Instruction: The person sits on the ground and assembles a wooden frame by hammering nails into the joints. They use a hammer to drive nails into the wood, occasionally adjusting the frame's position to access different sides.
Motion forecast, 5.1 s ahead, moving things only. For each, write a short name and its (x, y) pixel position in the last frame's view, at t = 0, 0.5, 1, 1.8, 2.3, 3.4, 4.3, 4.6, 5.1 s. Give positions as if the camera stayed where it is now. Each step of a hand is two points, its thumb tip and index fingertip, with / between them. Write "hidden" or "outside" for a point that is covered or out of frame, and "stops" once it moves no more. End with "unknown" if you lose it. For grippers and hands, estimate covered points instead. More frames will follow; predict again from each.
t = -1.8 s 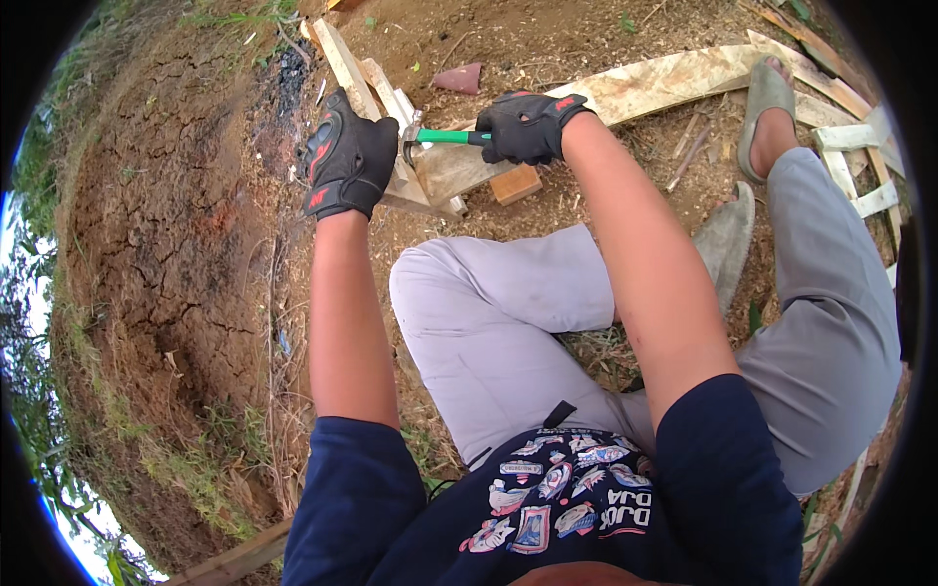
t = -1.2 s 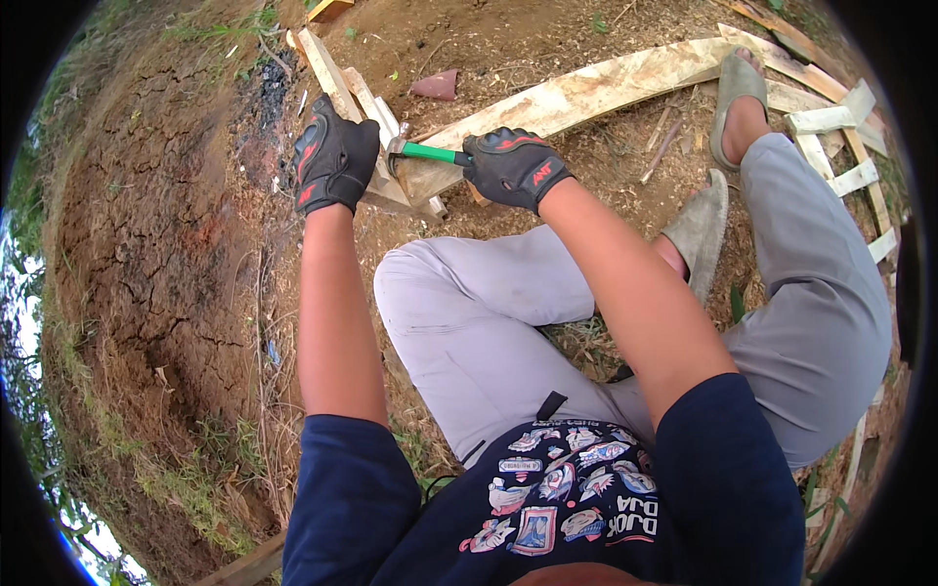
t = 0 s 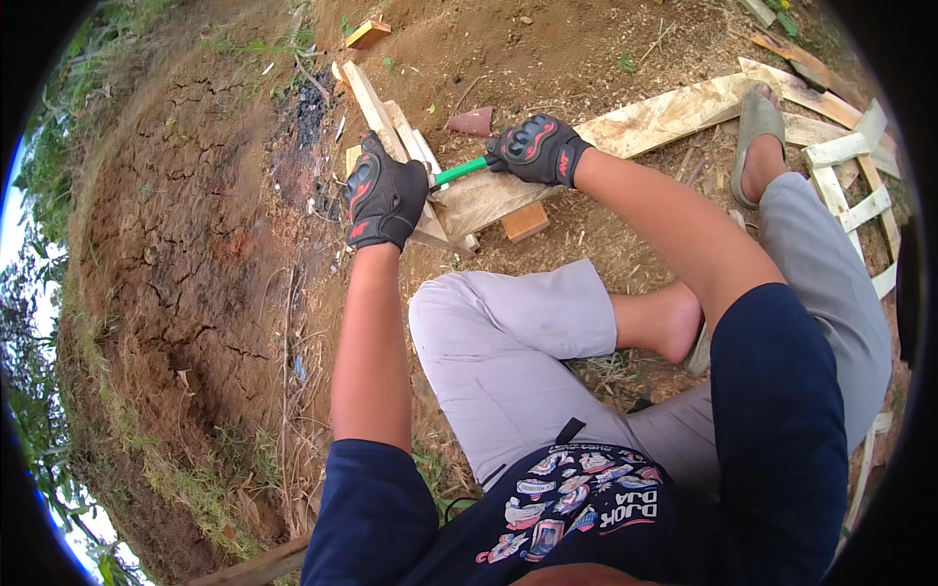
green-handled claw hammer: (460, 170) (487, 205) (452, 195) (468, 198) (466, 193) (465, 198) (468, 202) (470, 196) (462, 174)
slatted wooden frame with long plank: (409, 158) (421, 177) (410, 181) hidden hidden hidden (399, 170) stops
left hand: (410, 164)/(376, 146) (402, 159)/(371, 143) (399, 148)/(381, 136) unknown
right hand: (496, 170)/(503, 156) (503, 244)/(507, 240) (481, 237)/(488, 232) (493, 246)/(497, 236) (492, 249)/(495, 237) (492, 233)/(502, 224) (493, 235)/(500, 227) (506, 220)/(507, 204) (504, 185)/(498, 163)

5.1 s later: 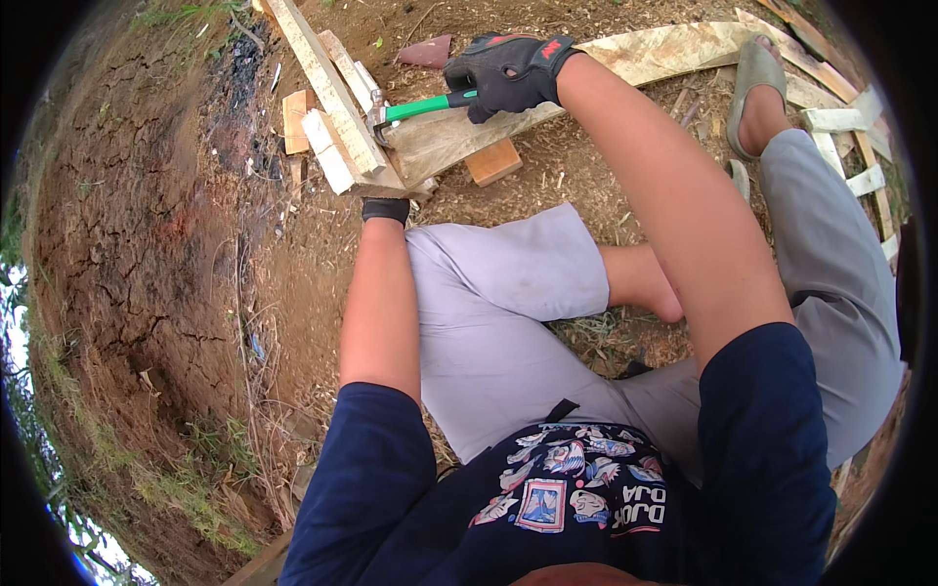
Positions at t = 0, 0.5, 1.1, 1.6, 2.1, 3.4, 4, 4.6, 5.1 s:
green-handled claw hammer: (421, 107) (425, 107) (435, 154) (425, 159) (444, 87) (439, 77) (424, 140) (428, 157) (431, 111)
slatted wooden frame with long plank: (346, 105) (357, 96) (374, 96) (356, 93) (360, 89) (349, 89) stops
left hand: (341, 137)/(368, 111) (354, 126)/(385, 102) (366, 118)/(400, 101) (362, 114)/(399, 99) (357, 120)/(397, 100) (352, 113)/(392, 99) (346, 121)/(387, 104) (346, 117)/(389, 100) (355, 116)/(394, 101)
right hand: (473, 118)/(465, 94) (479, 119)/(474, 101) (472, 212)/(475, 196) (468, 215)/(466, 194) (459, 190)/(467, 179) (455, 175)/(459, 172) (446, 193)/(462, 191) (456, 197)/(467, 196) (452, 170)/(465, 174)

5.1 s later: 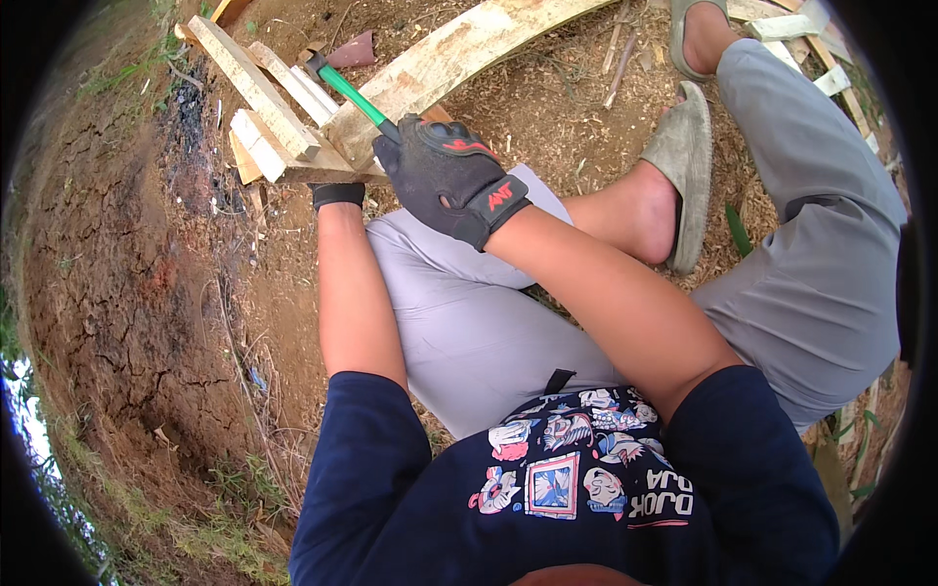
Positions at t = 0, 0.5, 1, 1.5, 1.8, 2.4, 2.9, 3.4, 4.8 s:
green-handled claw hammer: (356, 100) (366, 140) (382, 100) hidden hidden hidden hidden hidden outside
slatted wooden frame with long plank: (283, 107) (289, 97) (328, 84) (325, 50) (280, 51) (333, 59) (331, 63) (327, 71) (327, 71)
left hand: (293, 126)/(331, 103) (294, 118)/(323, 97) (314, 117)/(334, 101) (311, 104)/(339, 98) (259, 89)/(302, 92) (305, 69)/(353, 68) (349, 99)/(375, 106) (316, 242)/(318, 242) (304, 229)/(309, 235)
right hand: (389, 152)/(406, 154) (390, 172)/(407, 174) (402, 143)/(428, 157) unknown

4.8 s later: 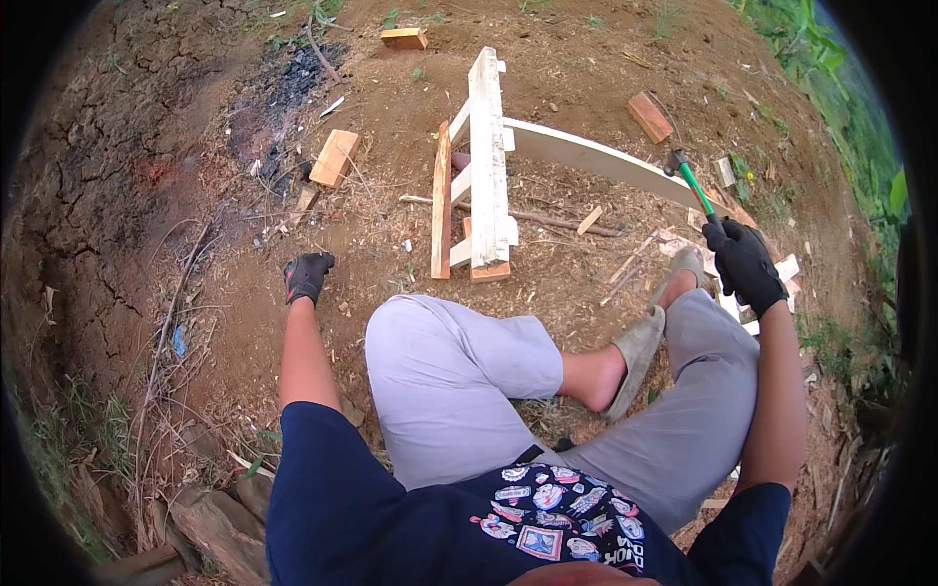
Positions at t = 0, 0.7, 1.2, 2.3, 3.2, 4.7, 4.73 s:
green-handled claw hammer: (698, 190) (707, 180) (702, 180) (602, 120) (603, 131) stops
slatted wooden frame with long plank: (475, 176) (485, 162) (499, 186) (501, 179) (509, 155) (505, 171) (505, 171)
left hand: (329, 258)/(325, 265) (487, 179)/(501, 191) (452, 180)/(460, 191) (493, 153)/(494, 147) (488, 154)/(482, 150) (500, 163)/(495, 154) (501, 164)/(496, 154)
right hand: (708, 224)/(713, 247) (705, 219)/(717, 243) (692, 223)/(709, 237) (599, 179)/(604, 165) stops

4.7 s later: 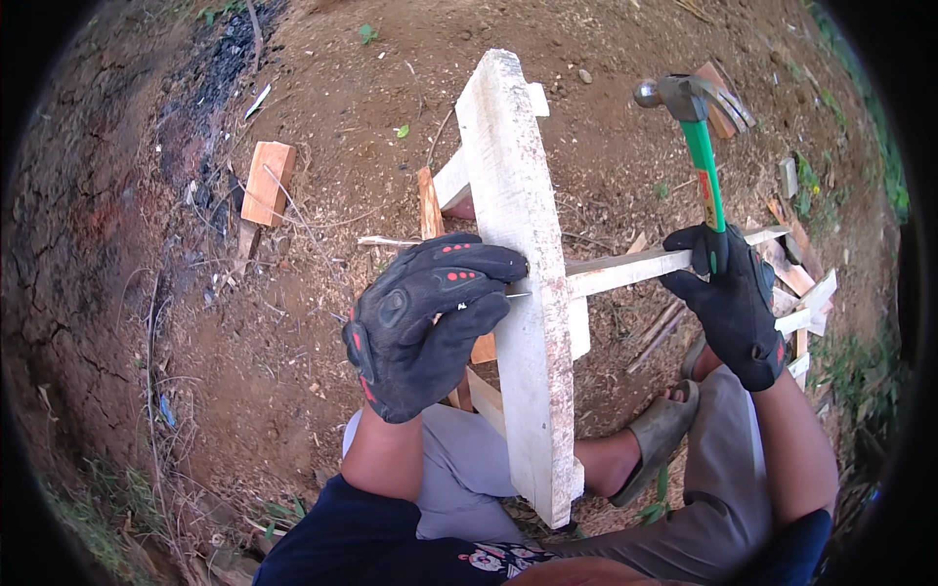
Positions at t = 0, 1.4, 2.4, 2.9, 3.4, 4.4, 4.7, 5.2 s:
green-handled claw hammer: (705, 173) (707, 174) (758, 179) (532, 312) (410, 274) (520, 308) (529, 296) (864, 211)
slatted wooden frame with long plank: (513, 293) (516, 295) (512, 328) (512, 309) (501, 316) (500, 315) (504, 307) (526, 328)
metal nail: (514, 296) (519, 296) (516, 278) (520, 277) (524, 276) hidden hidden hidden
left hand: (505, 309)/(494, 291) (503, 305)/(495, 288) (580, 276)/(579, 251) (606, 256)/(594, 226) (601, 270)/(584, 223) (600, 266)/(593, 231) (611, 266)/(596, 227) (585, 286)/(579, 260)
right hand: (672, 282)/(681, 248) (671, 282)/(682, 245) (777, 290)/(771, 290) (738, 547)/(555, 377) (610, 576)/(392, 390) (694, 538)/(568, 416) (676, 522)/(565, 413) (851, 428)/(886, 312)

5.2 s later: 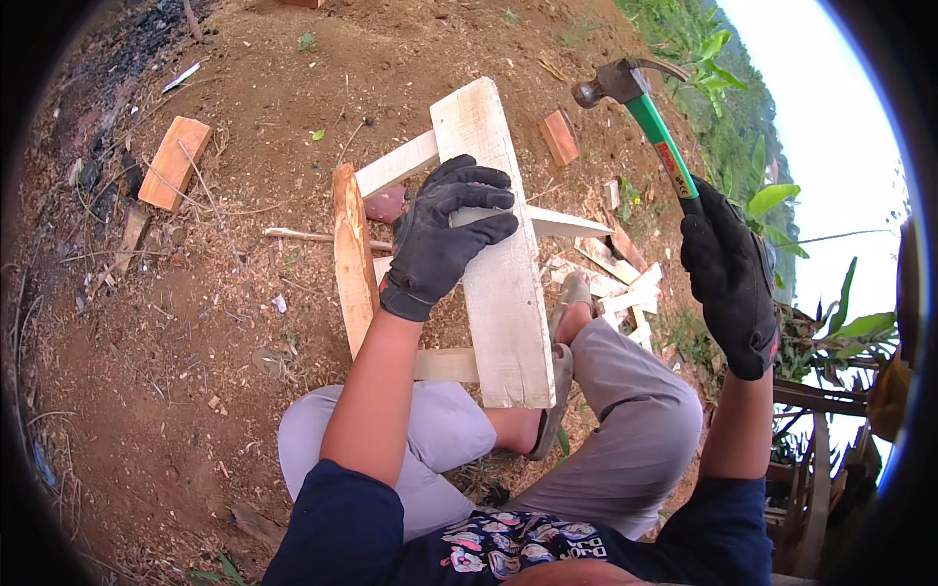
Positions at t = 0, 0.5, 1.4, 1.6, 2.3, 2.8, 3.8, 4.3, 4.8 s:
green-handled claw hammer: (664, 146) (629, 173) (574, 167) (580, 199) (554, 195) (536, 178) (644, 183) (621, 187) (607, 194)
slatted wooden frame with long plank: (462, 264) (466, 264) (455, 267) (447, 257) (457, 253) (449, 248) (456, 252) (449, 252) (469, 250)
left hand: (504, 226)/(503, 205) (494, 224)/(491, 213) (486, 195)/(477, 234) (477, 183)/(476, 230) (478, 185)/(473, 232) (468, 177)/(465, 223) (450, 193)/(450, 186) (453, 205)/(443, 194) (486, 222)/(454, 251)
right hand: (692, 223)/(688, 185) (650, 230)/(649, 207) (701, 245)/(635, 183) (696, 268)/(635, 208) (673, 267)/(617, 195) (651, 260)/(589, 193) (646, 227)/(643, 214) (637, 249)/(638, 220) (687, 272)/(663, 204)

